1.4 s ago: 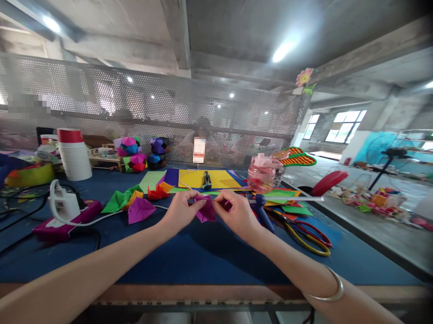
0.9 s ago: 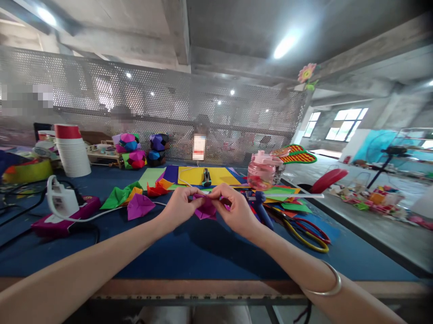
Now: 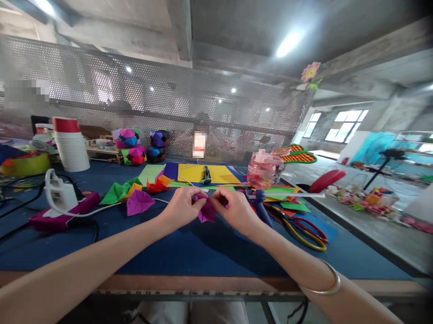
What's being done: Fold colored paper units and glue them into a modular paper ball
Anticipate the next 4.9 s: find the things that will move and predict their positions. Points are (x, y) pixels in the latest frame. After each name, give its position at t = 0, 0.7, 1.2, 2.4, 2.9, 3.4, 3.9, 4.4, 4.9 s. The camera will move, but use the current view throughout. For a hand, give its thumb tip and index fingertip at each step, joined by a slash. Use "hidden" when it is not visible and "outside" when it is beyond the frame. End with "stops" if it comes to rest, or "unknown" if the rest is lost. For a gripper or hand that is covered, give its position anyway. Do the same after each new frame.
purple folded paper unit: (206, 209) (206, 218) (208, 203) (206, 203) (207, 204) (205, 204) (207, 204) (206, 211) (205, 206)
left hand: (205, 200)/(208, 202) (204, 204)/(205, 211) (202, 192)/(203, 197) (204, 193)/(208, 193) (205, 194)/(209, 195) (206, 195)/(209, 195) (203, 193)/(207, 193) (208, 197)/(211, 198) (205, 193)/(208, 195)
right hand: (212, 200)/(214, 205) (214, 207)/(216, 211) (209, 198)/(211, 198) (212, 199)/(211, 197) (214, 199)/(213, 201) (215, 201)/(213, 206) (209, 197)/(207, 202) (214, 202)/(216, 207) (212, 201)/(209, 201)

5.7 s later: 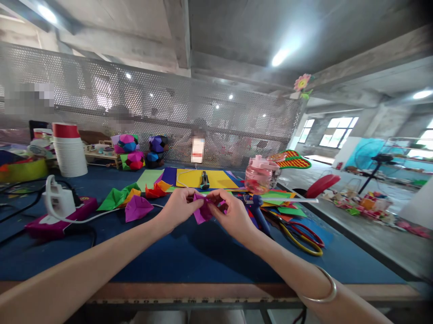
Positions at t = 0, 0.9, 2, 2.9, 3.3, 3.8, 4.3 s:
purple folded paper unit: (204, 208) (204, 212) (204, 214) (203, 214) (205, 216) (204, 212) (195, 199)
right hand: (209, 204)/(207, 200) (207, 199)/(212, 208) (213, 210)/(211, 213) (209, 209)/(208, 208) (215, 207)/(212, 211) (213, 202)/(212, 205) (221, 192)/(214, 190)

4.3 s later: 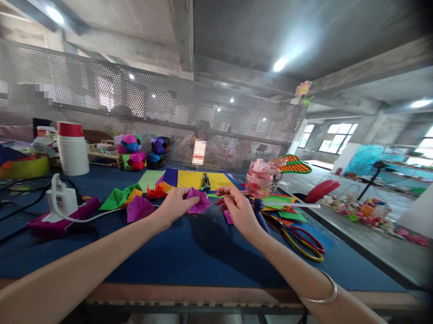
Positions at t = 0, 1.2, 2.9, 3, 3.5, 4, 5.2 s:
purple folded paper unit: (198, 202) (194, 192) (195, 199) (195, 199) (194, 200) (186, 195) (190, 202)
blue hot glue gun: (258, 211) (258, 211) (258, 211) (258, 211) (248, 195) (222, 200) (219, 210)
left hand: (203, 198)/(201, 203) (201, 189)/(198, 191) (200, 196)/(199, 199) (200, 196)/(199, 200) (199, 197)/(196, 201) (192, 194)/(191, 196) (191, 200)/(188, 205)
right hand: (223, 195)/(217, 193) (206, 214)/(208, 224) (323, 268)/(315, 247) (293, 248)/(288, 231) (238, 199)/(237, 198) (215, 208)/(216, 202) (215, 215)/(218, 212)

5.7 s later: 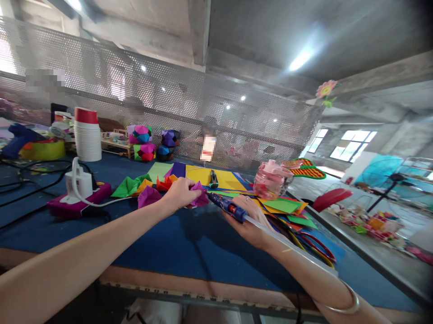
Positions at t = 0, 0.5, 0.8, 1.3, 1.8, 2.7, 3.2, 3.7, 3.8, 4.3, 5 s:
purple folded paper unit: (199, 195) (198, 190) (198, 191) (198, 192) (202, 198) (205, 208) (204, 211) (202, 210) (202, 211) (205, 208) (207, 195)
blue hot glue gun: (230, 208) (233, 207) (259, 196) (258, 204) (262, 205) stops
left hand: (201, 194)/(197, 198) (201, 187)/(200, 189) (204, 189)/(202, 190) (206, 191)/(203, 191) (210, 196)/(205, 198) (214, 207)/(209, 210) (209, 209)/(200, 211) (207, 209)/(199, 211) (207, 209)/(199, 211) (210, 206)/(201, 209) (213, 189)/(210, 191)
right hand: (225, 213)/(227, 209) (227, 209)/(230, 209) (247, 199)/(246, 196) (259, 218)/(268, 226) (210, 192)/(213, 199) (215, 207)/(214, 211) (212, 212)/(209, 212) (209, 211)/(208, 212) (209, 210)/(207, 212) (212, 207)/(209, 209) (212, 199)/(213, 209)

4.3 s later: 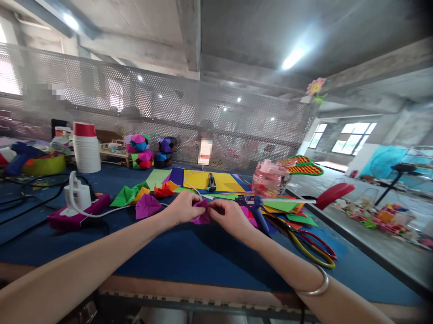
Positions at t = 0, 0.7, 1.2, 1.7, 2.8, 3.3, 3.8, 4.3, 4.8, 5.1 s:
purple folded paper unit: (202, 212) (202, 199) (208, 205) (206, 210) (207, 217) (207, 217) (208, 220) (209, 216) (203, 200) (210, 204)
left hand: (206, 210)/(198, 213) (208, 193)/(206, 194) (208, 197)/(210, 197) (201, 201)/(207, 201) (204, 206)/(206, 211) (202, 206)/(201, 213) (203, 209)/(204, 213) (204, 205)/(206, 208) (199, 196)/(200, 196) (205, 202)/(206, 198)
right hand: (209, 210)/(206, 213) (208, 203)/(210, 212) (219, 204)/(220, 209) (211, 203)/(211, 199) (213, 207)/(212, 210) (213, 206)/(211, 211) (214, 208)/(212, 212) (214, 203)/(209, 206) (210, 201)/(211, 205) (216, 206)/(213, 201)

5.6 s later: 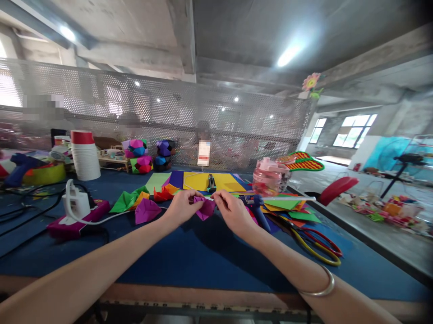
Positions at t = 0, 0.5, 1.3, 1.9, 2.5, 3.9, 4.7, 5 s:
purple folded paper unit: (205, 208) (203, 211) (206, 210) (206, 216) (203, 210) (203, 211) (222, 217) (223, 224)
blue hot glue gun: (256, 206) (256, 206) (256, 206) (256, 206) (256, 206) (246, 197) (261, 193) (280, 181)
glue-spotted magenta paper sheet: (250, 215) (250, 215) (250, 215) (250, 215) (238, 215) stops
left hand: (204, 202)/(205, 201) (202, 202)/(203, 202) (207, 204)/(210, 205) (204, 211)/(207, 211) (204, 206)/(205, 206) (204, 206)/(204, 207) (223, 207)/(221, 210) (223, 216)/(224, 218)
right hand: (215, 197)/(212, 200) (210, 202)/(209, 206) (213, 205)/(211, 201) (212, 205)/(210, 208) (247, 206)/(248, 221) (239, 201)/(240, 207) (251, 196)/(254, 208) (265, 183)/(261, 192)

